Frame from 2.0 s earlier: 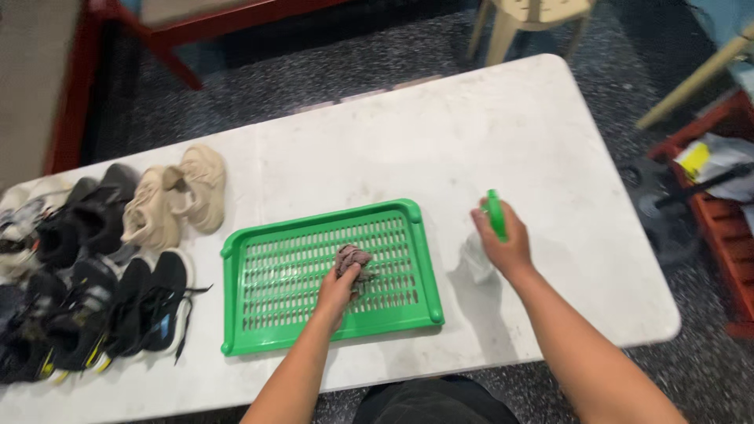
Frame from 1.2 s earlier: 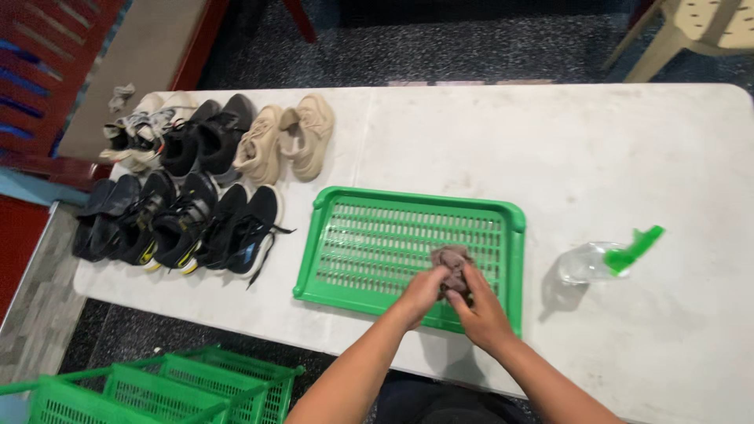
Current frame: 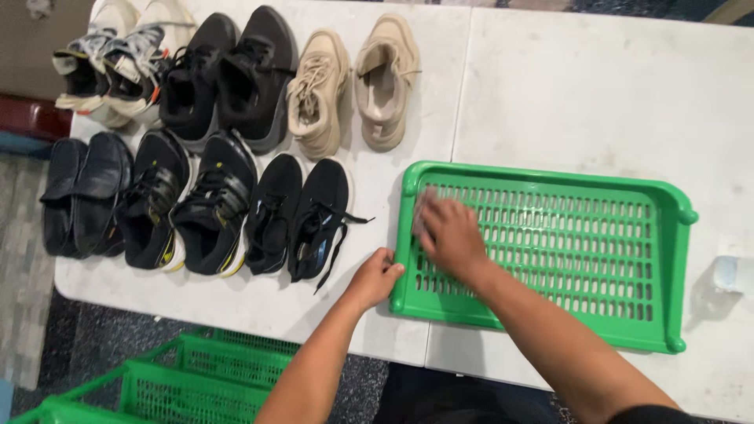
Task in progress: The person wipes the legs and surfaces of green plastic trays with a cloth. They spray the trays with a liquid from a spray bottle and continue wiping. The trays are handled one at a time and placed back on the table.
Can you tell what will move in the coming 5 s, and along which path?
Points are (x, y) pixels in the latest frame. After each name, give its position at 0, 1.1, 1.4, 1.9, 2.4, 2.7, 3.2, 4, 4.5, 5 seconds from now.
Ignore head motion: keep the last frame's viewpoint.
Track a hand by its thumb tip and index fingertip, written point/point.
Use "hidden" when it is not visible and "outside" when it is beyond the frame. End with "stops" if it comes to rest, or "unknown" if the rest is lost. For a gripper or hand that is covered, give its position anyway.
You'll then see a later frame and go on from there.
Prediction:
green plastic slotted tray: (540, 253) (539, 296) (533, 298) (531, 298) (528, 297) (529, 296) (537, 302) (529, 294) (522, 310) (533, 307)
gray-brown cloth: (428, 212) (442, 228) (425, 228) (537, 230) (526, 248) (605, 231) (630, 240) (613, 234) (607, 279) (611, 248)
left hand: (402, 267)/(396, 261) (412, 259)/(398, 215) (413, 265)/(409, 211) (412, 261)/(404, 210) (410, 257)/(404, 207) (410, 256)/(403, 205) (414, 259)/(412, 205) (412, 256)/(404, 203) (412, 260)/(411, 208) (415, 261)/(412, 209)
right hand: (422, 236)/(420, 209) (450, 246)/(441, 226) (430, 237)/(422, 225) (540, 240)/(535, 230) (520, 258)/(519, 235) (609, 254)/(596, 246) (602, 265)/(623, 245) (611, 254)/(623, 244) (600, 295)/(613, 296) (588, 263)/(611, 245)

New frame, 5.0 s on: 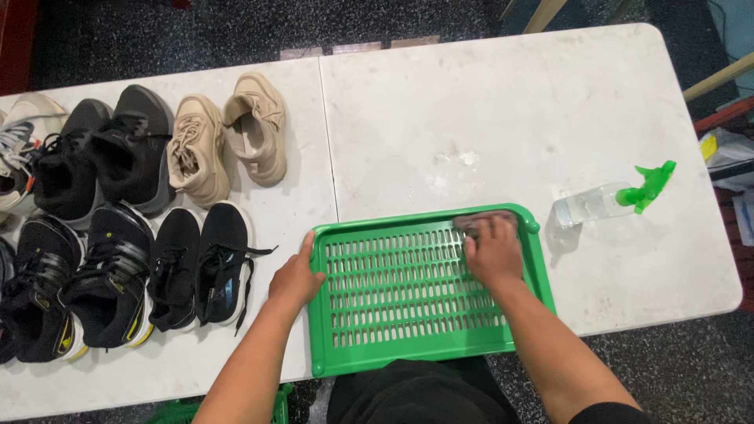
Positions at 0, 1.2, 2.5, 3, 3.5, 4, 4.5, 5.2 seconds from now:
green plastic slotted tray: (429, 289) (429, 291) (411, 258) (400, 269) (409, 255) stops
gray-brown cloth: (481, 223) (360, 249) (490, 226) (491, 220) (455, 172) (453, 171) (456, 179) (432, 196)
left hand: (322, 278)/(309, 232) (322, 245)/(307, 233) (311, 253)/(297, 244) (396, 253)/(389, 219) (420, 265)/(424, 223) stops
right hand: (468, 240)/(480, 221) (369, 256)/(354, 252) (486, 237)/(493, 226) (491, 243)/(491, 222) (437, 204)/(452, 172) (441, 202)/(458, 170) (449, 199)/(463, 174) (440, 205)/(433, 189)

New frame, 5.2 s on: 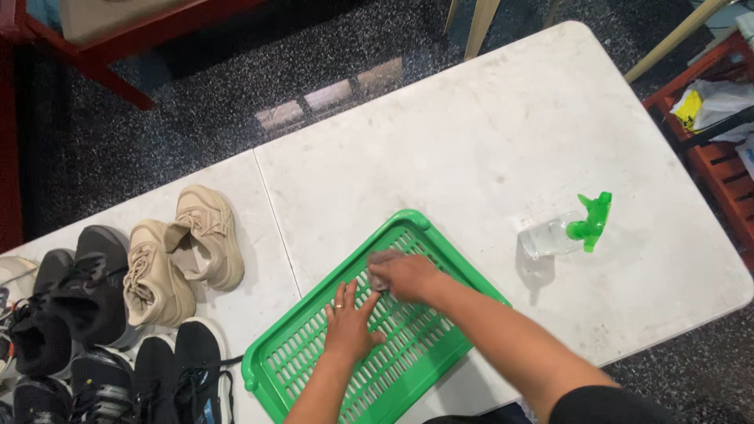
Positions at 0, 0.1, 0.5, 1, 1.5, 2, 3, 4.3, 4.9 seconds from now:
green plastic slotted tray: (375, 329) (373, 329) (376, 329) (373, 328) (375, 328) (373, 331) (379, 339) (305, 365) (369, 358)
gray-brown cloth: (382, 269) (401, 237) (437, 222) (442, 250) (443, 274) (425, 274) (425, 283) (444, 238) (505, 146)
left hand: (382, 342)/(376, 294) (381, 342)/(376, 293) (384, 341)/(377, 292) (381, 343)/(376, 293) (385, 341)/(378, 293) (384, 339)/(378, 293) (330, 308)/(312, 283) (258, 318)/(243, 302) (288, 318)/(263, 295)
right hand: (392, 275)/(382, 260) (406, 254)/(406, 237) (431, 247)/(425, 231) (453, 269)/(443, 251) (446, 308)/(443, 281) (426, 306)/(426, 271) (439, 287)/(433, 285) (459, 255)/(442, 219) (517, 187)/(495, 147)

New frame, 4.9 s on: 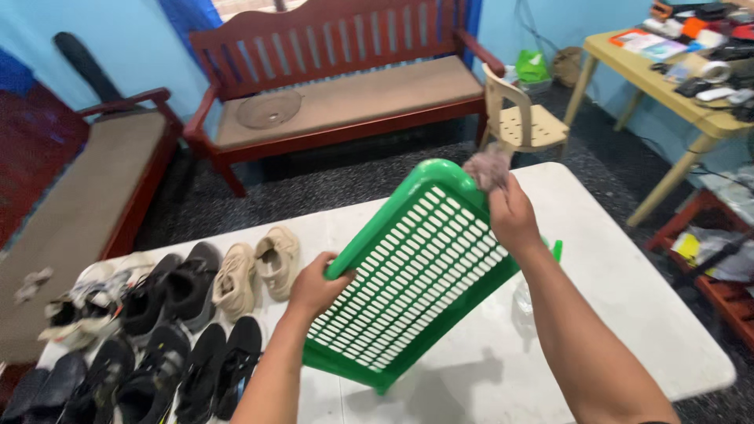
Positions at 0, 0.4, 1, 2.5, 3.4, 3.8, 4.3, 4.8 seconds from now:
green plastic slotted tray: (406, 280) (395, 294) (400, 307) (393, 321) (413, 301) (384, 293) (303, 267) (347, 257)
gray-brown cloth: (489, 168) (412, 181) (467, 209) (399, 301) (403, 278) (448, 241) (385, 324) (431, 259)
left hand: (354, 273)/(340, 261) (338, 216)/(329, 218) (299, 271)/(295, 267) (332, 370)/(329, 358) (346, 355)/(350, 346) (323, 371)/(328, 353) (284, 376)/(286, 355) (292, 410)/(295, 385)
right hand: (495, 187)/(485, 172) (427, 210)/(419, 187) (460, 226)/(470, 209) (408, 317)/(391, 300) (405, 308)/(399, 288) (434, 259)/(435, 237) (403, 338)/(382, 321) (413, 261)/(414, 254)

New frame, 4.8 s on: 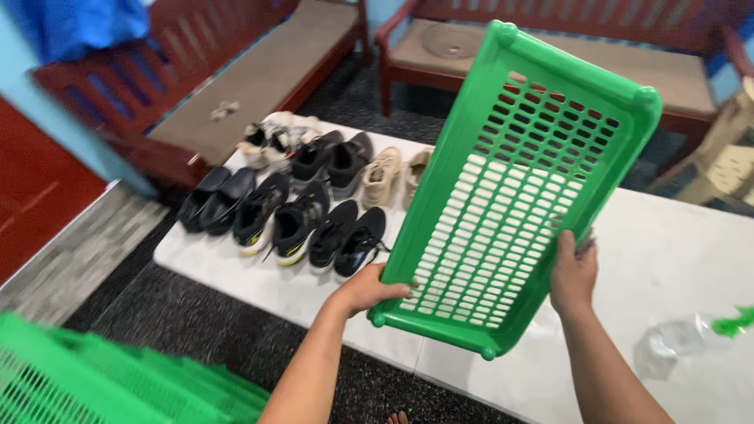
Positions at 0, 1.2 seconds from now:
green plastic slotted tray: (512, 198) (483, 292)
gray-brown cloth: (584, 243) (474, 203)
left hand: (405, 295)/(409, 279) (428, 274)/(434, 251)
right hand: (566, 235)/(565, 231) (472, 215)/(460, 208)

